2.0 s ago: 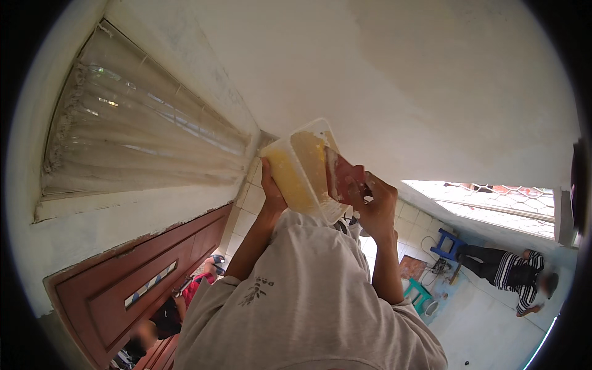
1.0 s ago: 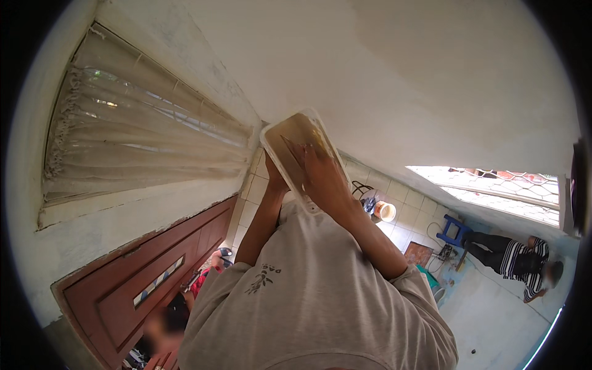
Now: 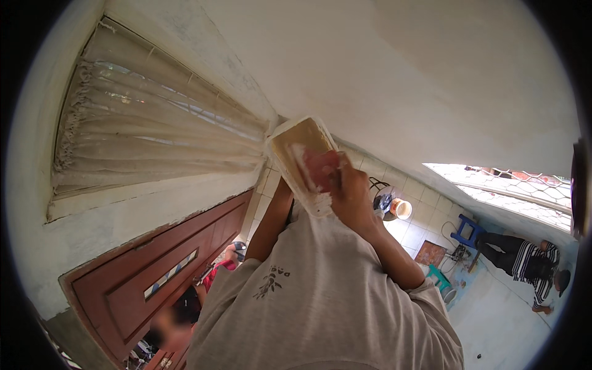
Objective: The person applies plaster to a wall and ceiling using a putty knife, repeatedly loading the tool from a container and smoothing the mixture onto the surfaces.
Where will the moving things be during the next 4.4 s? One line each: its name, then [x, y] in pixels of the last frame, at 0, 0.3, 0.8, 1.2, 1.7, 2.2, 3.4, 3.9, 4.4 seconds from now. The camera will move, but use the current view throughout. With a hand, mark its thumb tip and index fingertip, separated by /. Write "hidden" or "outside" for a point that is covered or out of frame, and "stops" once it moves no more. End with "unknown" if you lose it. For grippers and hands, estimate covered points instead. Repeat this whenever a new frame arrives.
red putty knife: [315, 167] [300, 159] [303, 166] [309, 173] [308, 148] [305, 159] [361, 121] [328, 53] [428, 3]
left hand: [270, 144]/[311, 132] [262, 140]/[300, 123] [260, 141]/[300, 125] [262, 141]/[302, 124] [265, 136]/[302, 121] [258, 138]/[300, 121] unknown
right hand: [329, 176]/[327, 156] [316, 174]/[309, 149] [310, 170]/[310, 160] [318, 175]/[320, 165] [318, 159]/[317, 141] [313, 161]/[312, 145] [383, 122]/[372, 117] [342, 61]/[335, 60] [440, 36]/[431, 18]

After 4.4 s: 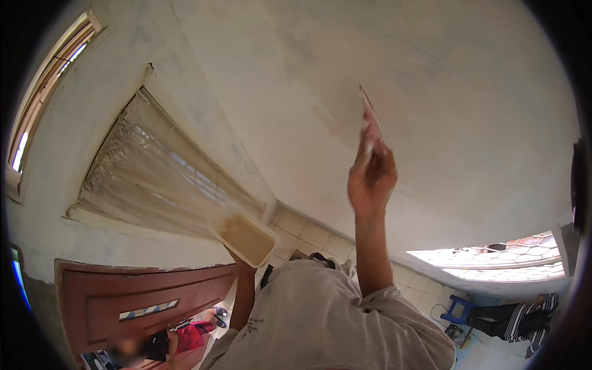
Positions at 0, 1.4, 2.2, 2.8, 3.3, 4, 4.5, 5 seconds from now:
translucent plastic plaster container: hidden [248, 240] [245, 222] [256, 217] [249, 212] [245, 211] [252, 205] [265, 200]
red putty knife: [370, 116] [317, 160] [313, 175] [314, 103] [380, 38] [400, 106] [419, 99] [336, 113]
right hand: [379, 144]/[372, 129] [338, 161]/[326, 151] [326, 177]/[319, 177] [329, 120]/[322, 117] [401, 67]/[372, 43] [404, 140]/[389, 113] [434, 132]/[421, 94] [361, 127]/[343, 108]

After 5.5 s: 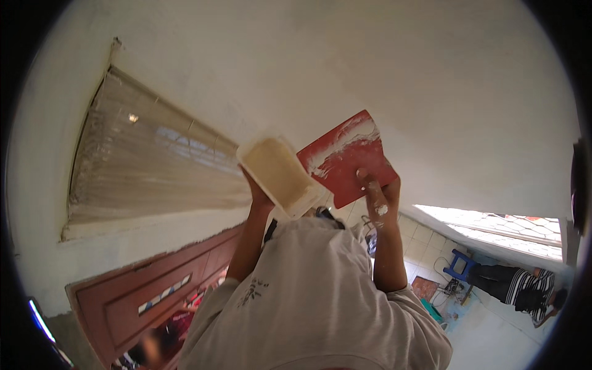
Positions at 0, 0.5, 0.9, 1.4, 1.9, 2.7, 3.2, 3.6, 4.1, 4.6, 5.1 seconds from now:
translucent plastic plaster container: [280, 176] [281, 187] [285, 189] [281, 191] [276, 188] [256, 195] [255, 194] [254, 193] [253, 188] stops
red putty knife: [347, 157] [296, 196] [282, 185] [287, 195] [288, 198] [313, 143] [396, 60] [325, 68] [300, 92] [310, 99] [341, 97]
left hand: [247, 168]/[266, 152] [273, 159]/[294, 145] [238, 172]/[278, 151] [233, 181]/[268, 161] [232, 173]/[262, 154] [218, 204]/[233, 183] unknown
right hand: [368, 174]/[362, 163] [317, 207]/[313, 197] [298, 193]/[290, 172] [298, 196]/[292, 178] [294, 201]/[294, 187] [334, 145]/[322, 139] [403, 87]/[391, 62] [338, 79]/[325, 64] [335, 94]/[322, 84] [339, 108]/[322, 98] [356, 107]/[343, 88]

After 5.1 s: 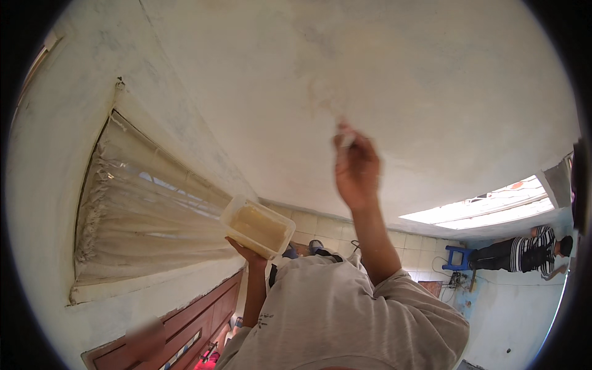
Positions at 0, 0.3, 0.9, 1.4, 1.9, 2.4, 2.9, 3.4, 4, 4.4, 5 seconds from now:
translucent plastic plaster container: [258, 227] [264, 224] [262, 240] [291, 228] [309, 233] [318, 222] [308, 223] [291, 218] [269, 224] [266, 222] [267, 218]
red putty knife: [344, 129] [367, 84] [317, 222] [336, 217] [318, 235] [339, 219] [317, 221] [340, 199] [315, 141] [342, 95] [360, 110]
left hand: [226, 239]/[241, 221] [228, 236]/[244, 218] [233, 235]/[252, 215] [251, 233]/[271, 214] [272, 241]/[290, 218] [277, 235]/[296, 211] [266, 234]/[284, 207] [250, 227]/[265, 205] [234, 239]/[248, 218] [232, 236]/[246, 216] [230, 230]/[244, 211]
right hand: [358, 135]/[345, 122] [383, 95]/[364, 77] [324, 234]/[324, 224] [343, 231]/[345, 225] [327, 241]/[324, 232] [344, 225]/[352, 227] [324, 228]/[329, 227] [347, 205]/[353, 209] [327, 150]/[330, 146] [348, 100]/[350, 98] [372, 115]/[368, 111]

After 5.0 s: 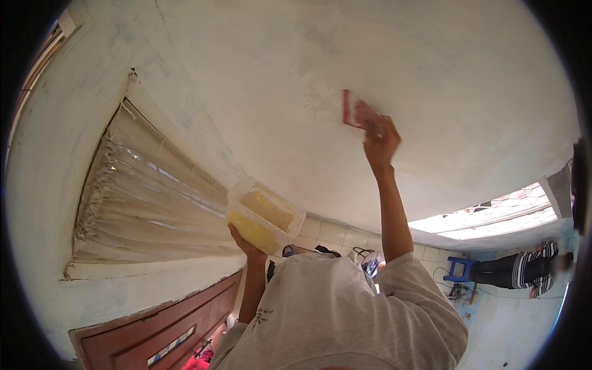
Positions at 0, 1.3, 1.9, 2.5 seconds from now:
translucent plastic plaster container: [265, 216] [291, 240] [314, 259] [304, 282]
red putty knife: [359, 113] [343, 234] [334, 250] [313, 275]
left hand: [228, 226]/[243, 208] [269, 232]/[287, 219] [285, 261]/[297, 243] [280, 270]/[293, 268]
right hand: [371, 118]/[367, 114] [346, 240]/[348, 230] [338, 251]/[343, 242] [316, 277]/[317, 270]

